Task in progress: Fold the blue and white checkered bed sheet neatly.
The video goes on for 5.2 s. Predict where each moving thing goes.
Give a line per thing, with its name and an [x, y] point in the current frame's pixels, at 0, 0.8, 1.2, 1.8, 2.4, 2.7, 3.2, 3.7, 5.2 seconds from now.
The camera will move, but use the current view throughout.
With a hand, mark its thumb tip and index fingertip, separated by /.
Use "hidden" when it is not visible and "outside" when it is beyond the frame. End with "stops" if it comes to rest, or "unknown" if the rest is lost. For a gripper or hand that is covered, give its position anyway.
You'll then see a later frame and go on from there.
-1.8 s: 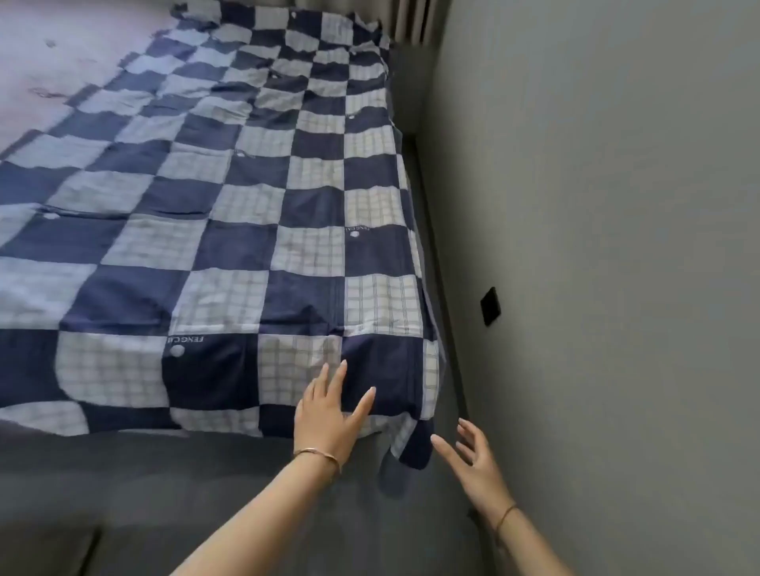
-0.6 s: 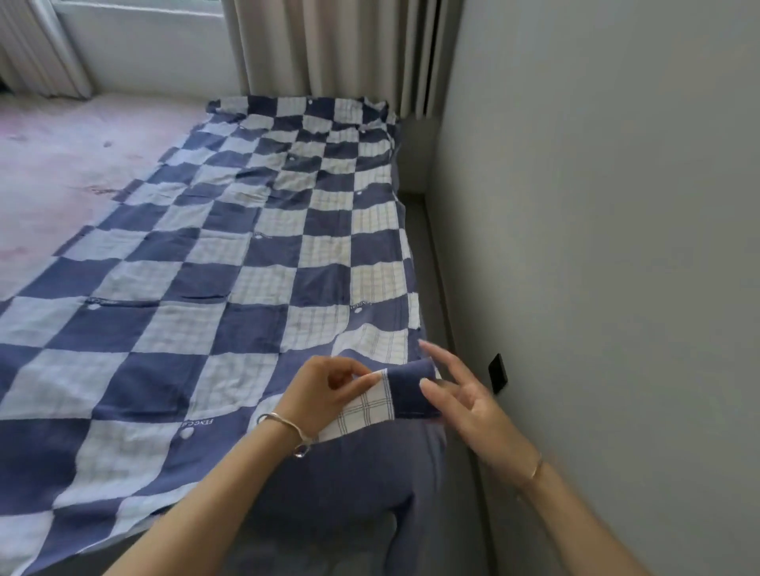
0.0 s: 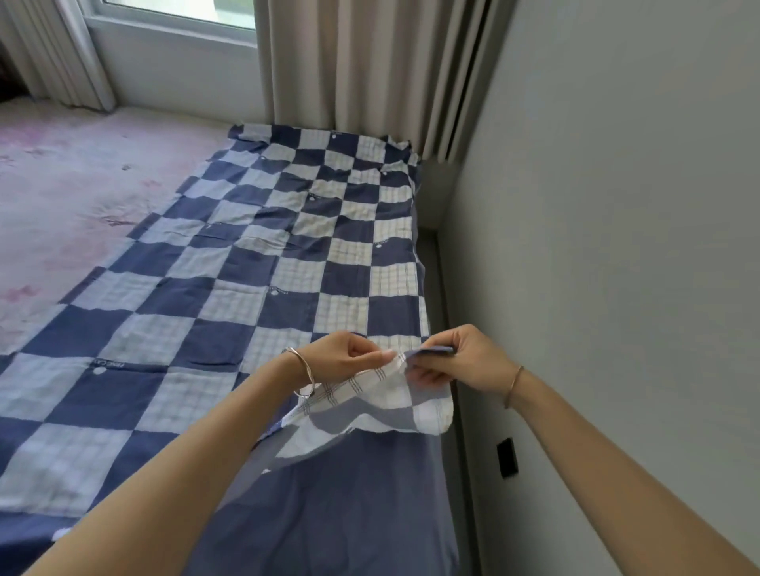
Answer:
blue and white checkered bed sheet: [249, 315] [298, 253] [304, 231] [333, 184] [326, 167] [327, 168] [324, 192] [324, 198] [300, 227]
left hand: [398, 351]/[368, 373] [422, 197]/[420, 200] [407, 158]/[398, 167] [411, 104]/[407, 108] [411, 85]/[406, 91] [403, 95]/[403, 101] [392, 129]/[391, 134] [401, 129]/[399, 135] [322, 156]/[307, 177]
right hand: [408, 359]/[406, 362] [447, 182]/[437, 203] [444, 152]/[437, 174] [437, 110]/[430, 125] [433, 94]/[430, 103] [421, 104]/[421, 112] [407, 135]/[408, 140] [416, 137]/[418, 140] [338, 159]/[332, 157]

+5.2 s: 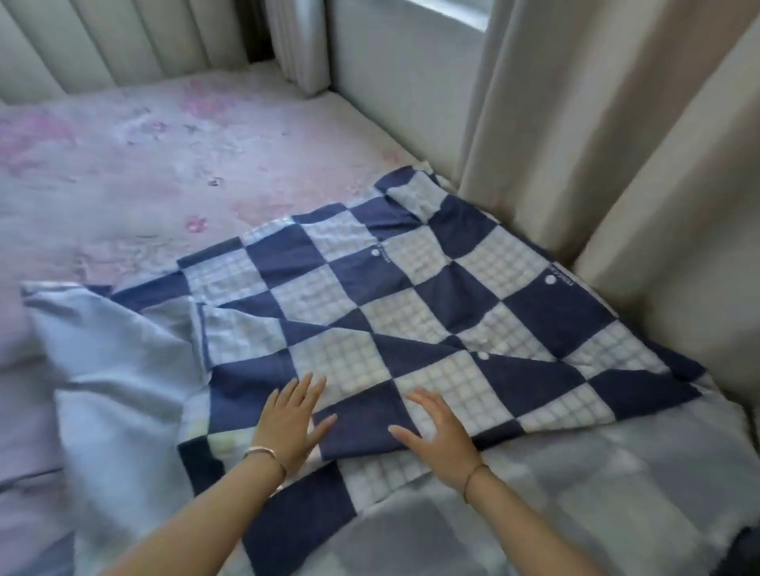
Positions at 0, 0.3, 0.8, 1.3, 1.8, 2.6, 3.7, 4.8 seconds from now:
blue and white checkered bed sheet: [392, 368] [392, 368] [380, 380] [378, 383] [379, 380] [334, 372] [371, 299] [330, 367]
left hand: [338, 401]/[321, 386] [183, 458]/[189, 415] [203, 470]/[199, 465] [196, 476]/[194, 485] [189, 438]/[166, 417] [344, 229]/[340, 239] [360, 161]/[356, 164] [359, 250]/[328, 252]
right hand: [388, 426]/[400, 393] [230, 471]/[252, 429] outside/[233, 528] outside/[257, 545] [289, 457]/[282, 469] [417, 233]/[411, 232] [418, 162]/[429, 167] [405, 237]/[395, 226]

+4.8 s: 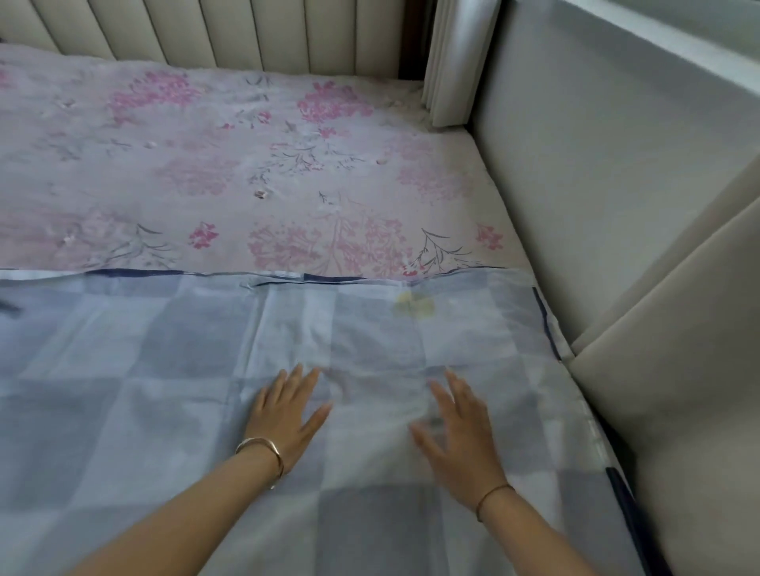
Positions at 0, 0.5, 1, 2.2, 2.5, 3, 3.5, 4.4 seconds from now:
blue and white checkered bed sheet: [338, 439] [338, 439] [338, 439] outside outside outside outside outside
left hand: [322, 409]/[311, 359] outside/[42, 553] outside outside outside outside outside outside
right hand: [417, 423]/[427, 374] outside/[269, 544] outside unknown

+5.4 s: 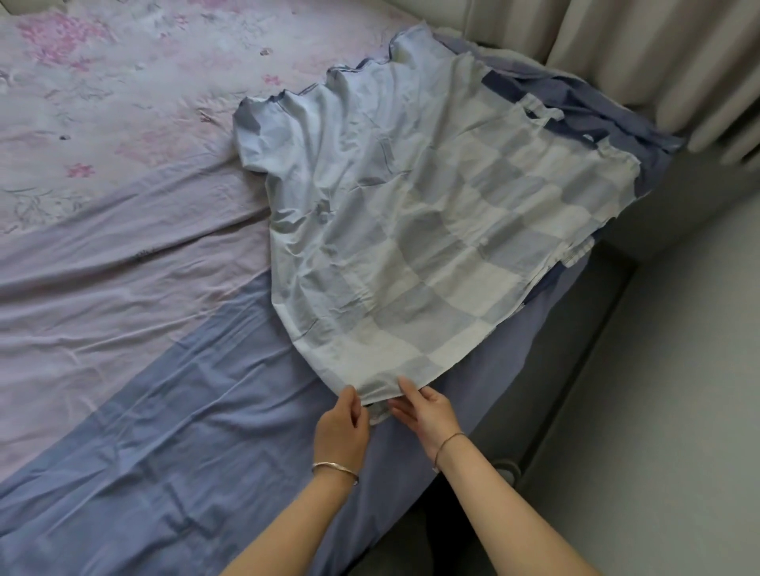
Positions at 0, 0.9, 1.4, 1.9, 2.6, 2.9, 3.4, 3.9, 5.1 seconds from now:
blue and white checkered bed sheet: [416, 208] [403, 223] [403, 223] [454, 180] [511, 193] [496, 204] [467, 162] [451, 158] [418, 149]
left hand: [359, 405]/[359, 413] [401, 296]/[388, 278] [501, 235]/[489, 223] [591, 190]/[581, 179] [643, 116]/[628, 124] [612, 149]/[597, 153] [583, 139]/[570, 125] [551, 128]/[548, 117] [513, 93]/[509, 88]
right hand: [400, 381]/[394, 383] [454, 303]/[466, 293] [559, 239]/[566, 239] [612, 191]/[627, 194] [676, 170]/[678, 169] [640, 194]/[641, 194] [611, 146]/[615, 154] [601, 136]/[606, 140] [551, 113]/[558, 114]

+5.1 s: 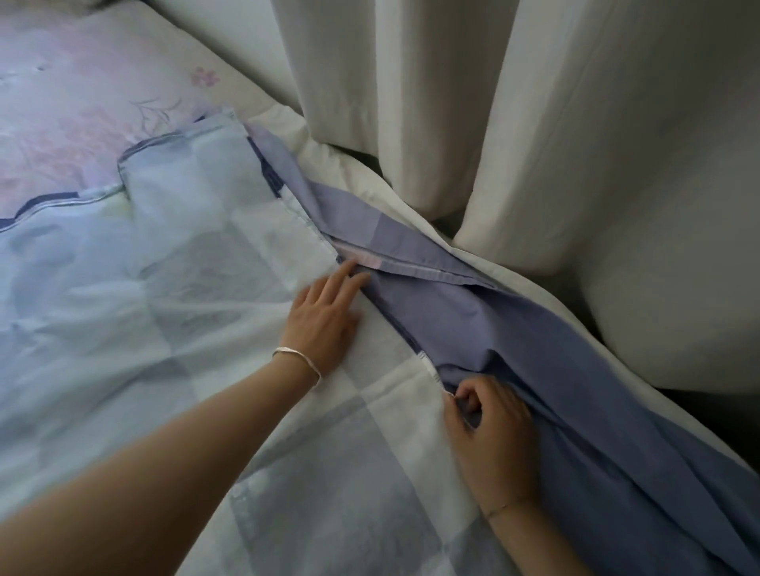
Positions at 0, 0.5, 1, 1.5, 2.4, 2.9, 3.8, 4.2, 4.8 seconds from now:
blue and white checkered bed sheet: [208, 356] [174, 349] [162, 344] [177, 332] [223, 289] [212, 310] [134, 357] [126, 385] [126, 385]
left hand: [356, 313]/[359, 285] [259, 265]/[245, 230] [264, 271]/[247, 238] [216, 233]/[197, 211] [139, 137]/[141, 140] [97, 176]/[73, 196] outside outside outside
right hand: [446, 394]/[460, 409] [298, 230]/[308, 210] [253, 203]/[273, 208] [282, 169]/[296, 178] [262, 122]/[274, 134] [268, 137]/[279, 139] [66, 186]/[94, 190] outside outside

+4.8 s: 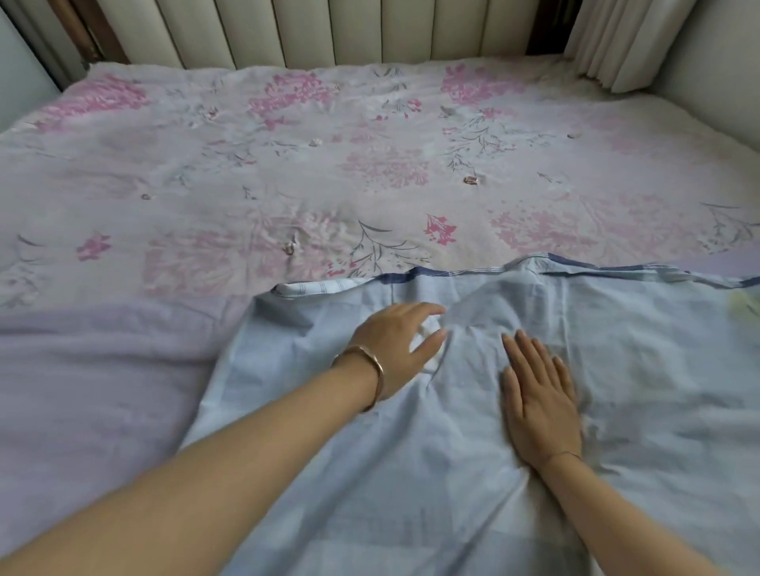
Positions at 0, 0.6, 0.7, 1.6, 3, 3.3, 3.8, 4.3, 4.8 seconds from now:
blue and white checkered bed sheet: [469, 428] [465, 436] [475, 442] [375, 366] outside stops
left hand: [447, 322]/[445, 305] [272, 282]/[273, 270] [281, 277]/[288, 258] [227, 50]/[221, 58] [334, 559]/[337, 484] outside unknown
right hand: [507, 369]/[505, 338] [489, 335]/[491, 316] [419, 318]/[432, 279] [283, 84]/[300, 119] outside/[455, 525] outside unknown

